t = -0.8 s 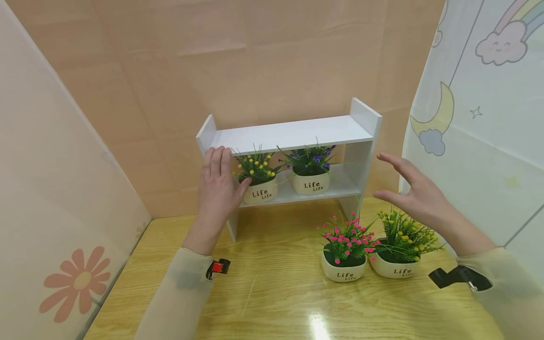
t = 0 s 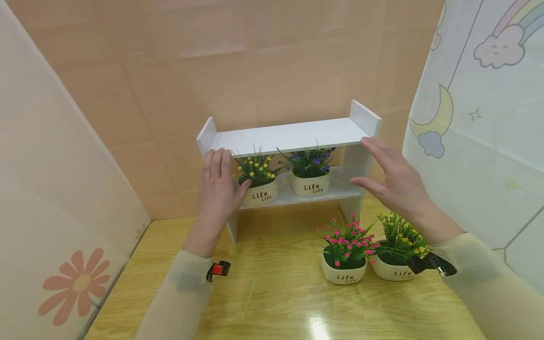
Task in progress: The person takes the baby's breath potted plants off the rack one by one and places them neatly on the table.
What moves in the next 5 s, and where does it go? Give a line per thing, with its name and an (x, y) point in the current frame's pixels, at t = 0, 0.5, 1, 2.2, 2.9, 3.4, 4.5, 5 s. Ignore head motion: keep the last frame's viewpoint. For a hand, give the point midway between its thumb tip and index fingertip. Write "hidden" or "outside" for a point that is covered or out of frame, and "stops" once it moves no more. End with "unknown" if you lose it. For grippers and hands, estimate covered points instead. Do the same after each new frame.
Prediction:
left hand: (241, 167) (242, 168) (242, 168) (243, 171) (242, 183) (243, 188) (250, 189) (250, 186)
right hand: (363, 162) (350, 156) (347, 157) (343, 158) stops

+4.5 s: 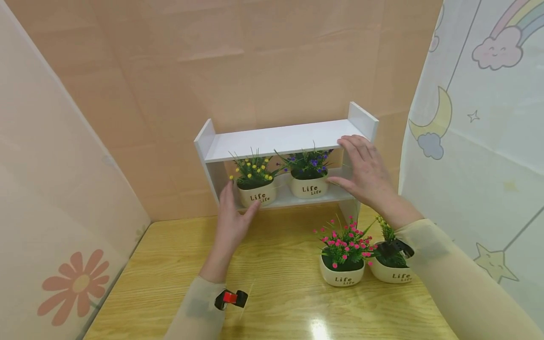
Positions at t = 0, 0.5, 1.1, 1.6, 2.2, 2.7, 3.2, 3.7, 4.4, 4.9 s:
yellow flower plant in cream pot: (257, 186) (257, 186) (256, 186) (256, 186) (256, 187) (254, 194) (255, 203) (263, 213) (276, 236) (280, 246)
left hand: (247, 191) (248, 188) (255, 183) (255, 183) (254, 185) (253, 194) (256, 205) (265, 217) (276, 239) (282, 250)

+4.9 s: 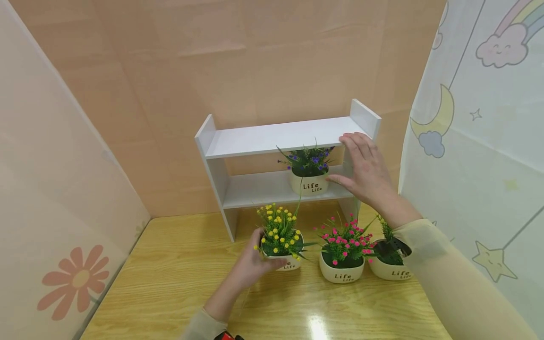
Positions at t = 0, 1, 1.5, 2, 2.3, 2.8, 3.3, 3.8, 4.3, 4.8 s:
yellow flower plant in cream pot: (281, 244) (287, 256) stops
left hand: (283, 247) (289, 259) (290, 262) (292, 261) (289, 259) (282, 251) (280, 241) (281, 218) (289, 196) (291, 180)

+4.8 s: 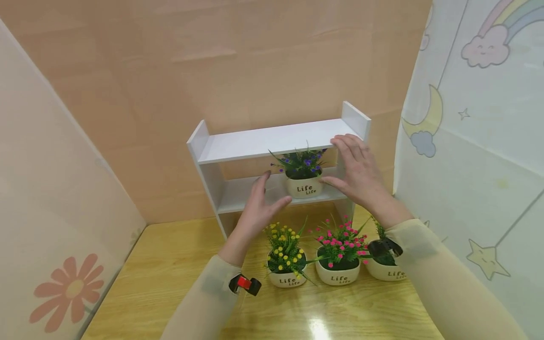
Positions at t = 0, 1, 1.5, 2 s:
left hand: (284, 183) (298, 173) (305, 173) (308, 172)

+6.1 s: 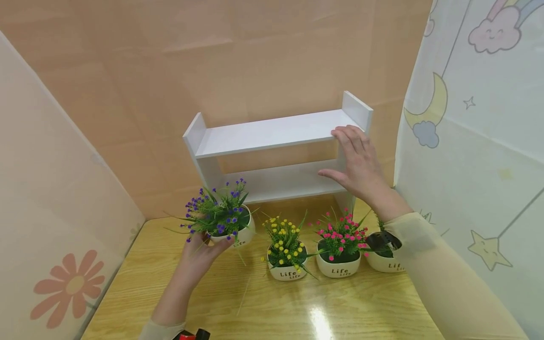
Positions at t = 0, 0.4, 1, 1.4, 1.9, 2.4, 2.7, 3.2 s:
purple flower plant in cream pot: (226, 219) (227, 229) (229, 240) (230, 243) (234, 248) (236, 250) stops
left hand: (229, 224) (229, 234) (231, 244) (233, 250) (235, 254) (237, 257) stops

